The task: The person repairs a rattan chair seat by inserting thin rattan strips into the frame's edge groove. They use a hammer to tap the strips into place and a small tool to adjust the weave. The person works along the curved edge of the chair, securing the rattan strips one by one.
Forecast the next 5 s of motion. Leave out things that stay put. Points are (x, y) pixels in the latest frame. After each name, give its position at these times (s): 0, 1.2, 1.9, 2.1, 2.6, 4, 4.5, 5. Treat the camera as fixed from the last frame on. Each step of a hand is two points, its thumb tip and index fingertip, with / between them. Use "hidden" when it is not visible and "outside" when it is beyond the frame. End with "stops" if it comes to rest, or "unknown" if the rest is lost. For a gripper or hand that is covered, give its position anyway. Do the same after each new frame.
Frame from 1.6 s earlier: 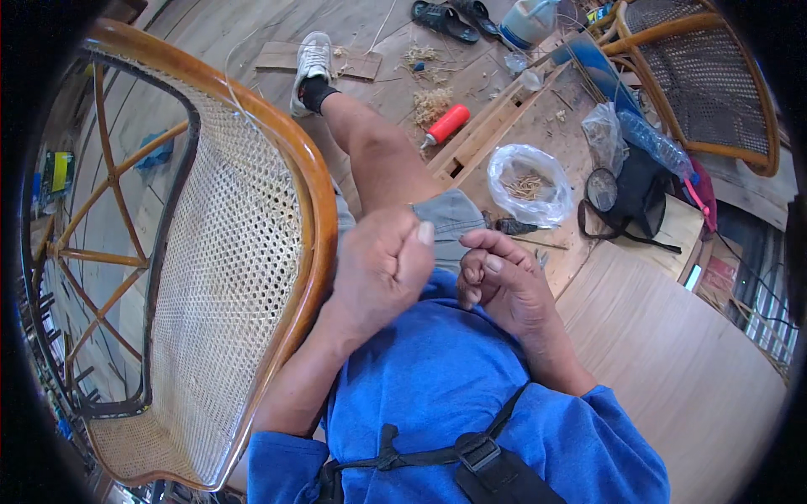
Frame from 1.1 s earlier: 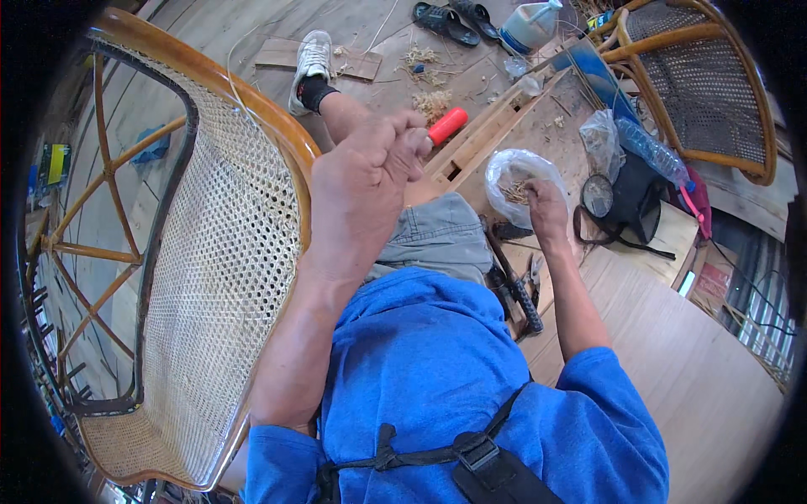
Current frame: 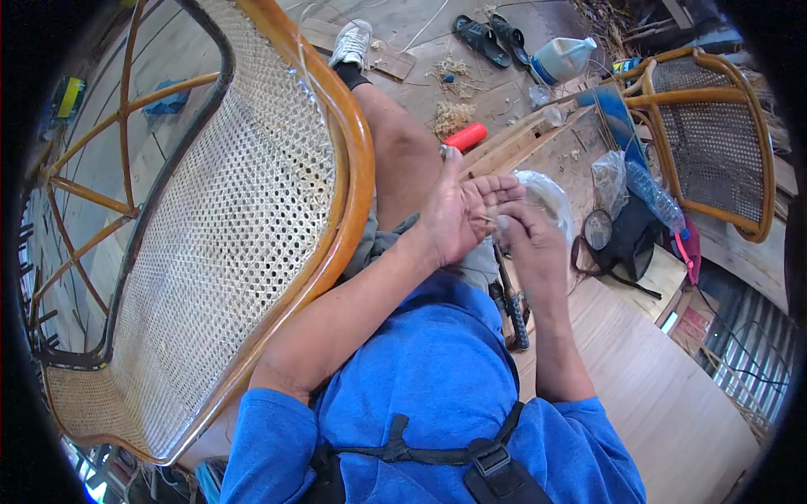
long thin rattan strip: (300, 48) (300, 48) (300, 48) (300, 48) (300, 48) (324, 52) (307, 48) (308, 46)
single small wooden peg: hidden hidden (508, 201) (510, 202) (515, 197) (343, 112) (337, 136) (339, 137)
left hand: (447, 150)/(514, 183) (443, 152)/(508, 178) (505, 187)/(503, 203) (502, 186)/(495, 202) (513, 195)/(513, 207) (345, 96)/(343, 95) (332, 102)/(335, 100) (335, 99)/(334, 102)
right hand: (510, 219)/(504, 213) (511, 208)/(504, 196) (517, 205)/(516, 201) (529, 203)/(526, 198) (531, 190)/(528, 192) (351, 104)/(343, 104) (338, 121)/(332, 123) (337, 122)/(334, 128)

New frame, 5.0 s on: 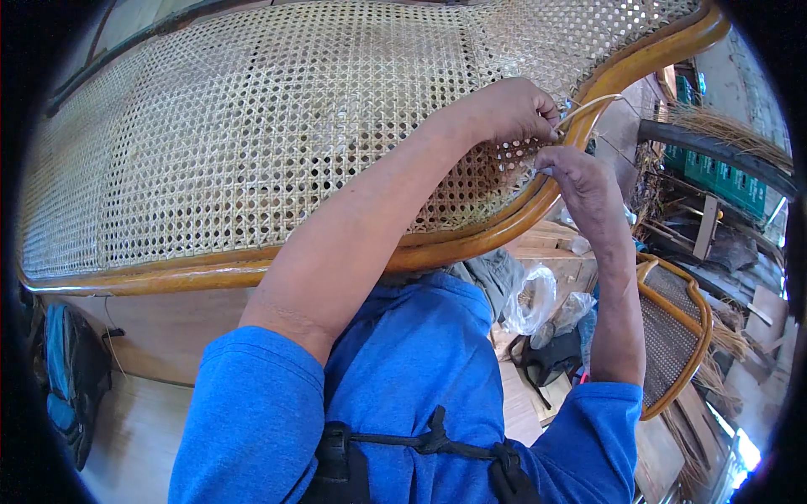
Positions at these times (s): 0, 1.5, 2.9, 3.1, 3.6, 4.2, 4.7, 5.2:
long thin rattan strip: (590, 105) (590, 116) (626, 131) (639, 134) (633, 137) (591, 138) (591, 117) (591, 97)
left hand: (552, 142)/(545, 138) (561, 145)/(555, 139) (590, 156)/(592, 150) (596, 163)/(602, 154) (591, 155)/(600, 150) (585, 144)/(577, 139) (541, 115)/(535, 114) (555, 136)/(553, 129)
right hand: (552, 164)/(540, 160) (545, 173)/(540, 158) (552, 173)/(547, 169) (556, 179)/(547, 172) (543, 171)/(538, 160) (578, 209)/(577, 192) (462, 325)/(466, 325) (561, 317)/(563, 304)

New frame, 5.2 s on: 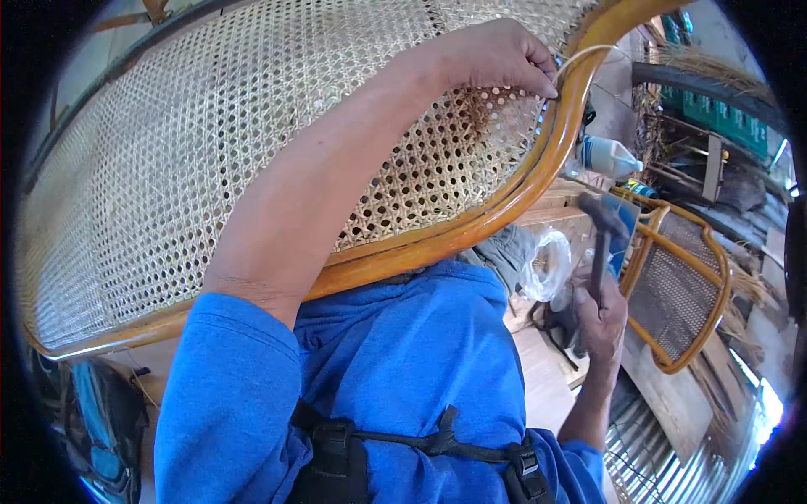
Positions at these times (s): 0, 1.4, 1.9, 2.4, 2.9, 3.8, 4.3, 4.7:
dark metal hammer: (596, 271) (596, 185) (600, 188) (611, 211) (583, 220) (583, 215) (573, 215) (517, 242)
left hand: (551, 99)/(547, 92) (570, 104)/(562, 99) (573, 100)/(564, 96) (563, 101)/(562, 92) (554, 87)/(550, 90) (555, 88)/(539, 92) (555, 85)/(540, 90) (552, 40)/(533, 56)
right hand: (577, 291)/(578, 276) (617, 232)/(620, 198) (625, 225)/(629, 195) (595, 252)/(607, 235) (572, 241)/(581, 227) (569, 239)/(578, 229) (563, 239)/(573, 235) (503, 270)/(517, 249)

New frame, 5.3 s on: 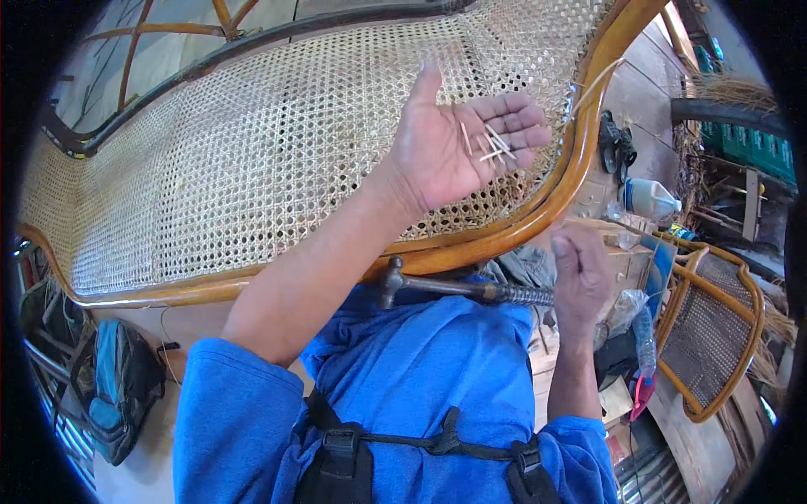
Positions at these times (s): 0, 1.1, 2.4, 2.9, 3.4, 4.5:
long thin rattan strip: (598, 81) (598, 81) (598, 81) (597, 97) (599, 84) (605, 90)
single small wooden peg: hidden (470, 143) (594, 159) (573, 152) (561, 149) hidden
left hand: (426, 62)/(531, 103) (424, 75)/(534, 114) (561, 120)/(550, 129) (579, 142)/(572, 134) (571, 133)/(569, 131) (594, 128)/(595, 124)
right hand: (549, 243)/(554, 231) (485, 151)/(477, 129) (608, 148)/(605, 134) (586, 153)/(580, 145) (574, 140)/(566, 136) (574, 157)/(559, 145)

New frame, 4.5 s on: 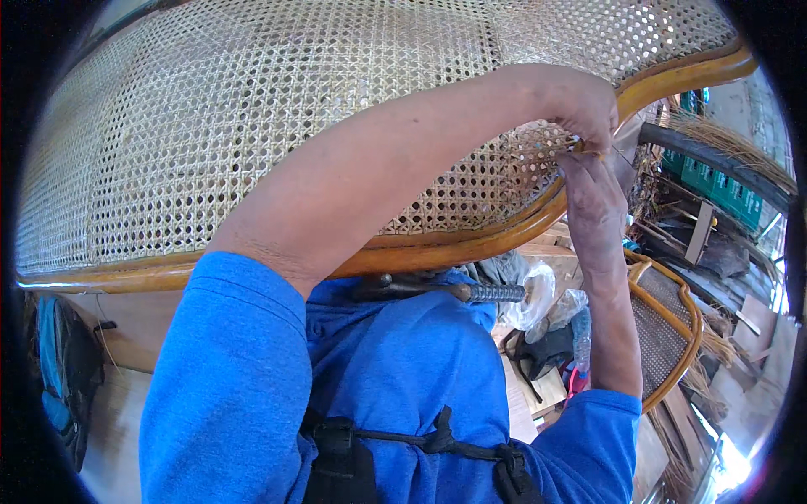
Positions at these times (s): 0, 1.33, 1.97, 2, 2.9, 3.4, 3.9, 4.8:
dark metal hammer: (444, 290) (444, 290) (471, 295) (479, 296) (611, 256) (615, 238) (644, 262) (605, 266)
long thin rattan strip: (627, 127) hidden (621, 144) (621, 144) (621, 144) (621, 144) (619, 145) (614, 122)
left hand: (599, 152)/(598, 147) (584, 122)/(566, 110) (549, 166)/(543, 158) (549, 167)/(542, 158) (534, 93)/(522, 88) (536, 93)/(528, 90) (579, 174)/(576, 162) (572, 155)/(572, 156)
right hand: (573, 175)/(564, 160) (575, 180)/(574, 164) (461, 311)/(472, 287) (469, 312)/(480, 290) (600, 286)/(607, 278) (610, 268)/(615, 266) (626, 291)/(620, 290) (595, 292)/(593, 287)

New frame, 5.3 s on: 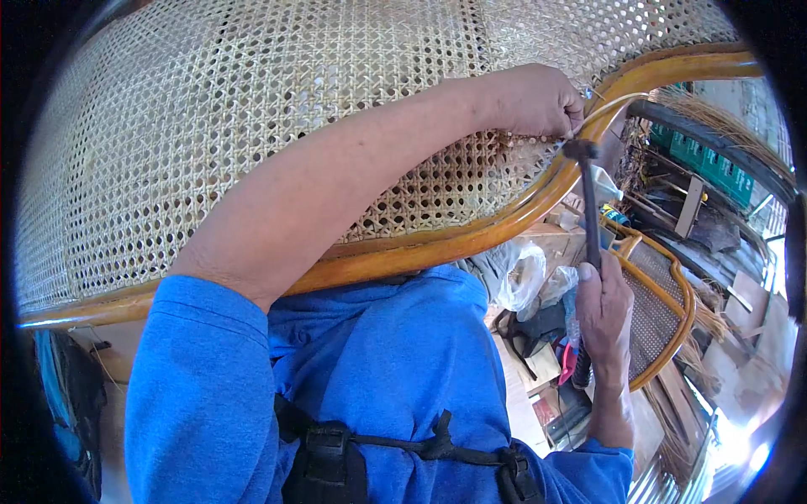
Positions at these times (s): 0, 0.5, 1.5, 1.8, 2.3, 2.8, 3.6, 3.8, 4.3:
dark metal hammer: (593, 246) (598, 240) (588, 261) (552, 280) (569, 262) (441, 288) (494, 297) stops
bunch of small wooden pegs: hidden hidden hidden hidden hidden hidden (525, 180) (522, 184) (518, 196)
long thin rattan strip: (615, 101) (614, 101) (604, 123) (607, 126) (607, 97) (614, 92) (622, 124) stops
single small wooden peg: hidden hidden hidden hidden hidden hidden (551, 183) (550, 186) (578, 198)
left hand: (571, 135)/(566, 134) (572, 139)/(563, 133) (564, 141)/(559, 138) (563, 152)/(551, 139) (558, 139)/(545, 130) (558, 133)/(546, 119) (493, 76)/(571, 153) (490, 72)/(569, 156) (564, 150)/(559, 175)
right hand: (588, 268)/(589, 258) (592, 263)/(596, 241) (572, 277)/(572, 269) (540, 289)/(530, 282) (552, 275)/(544, 264) (438, 309)/(455, 279) (563, 228)/(571, 217) (557, 211)/(566, 194) (576, 208)/(583, 194)

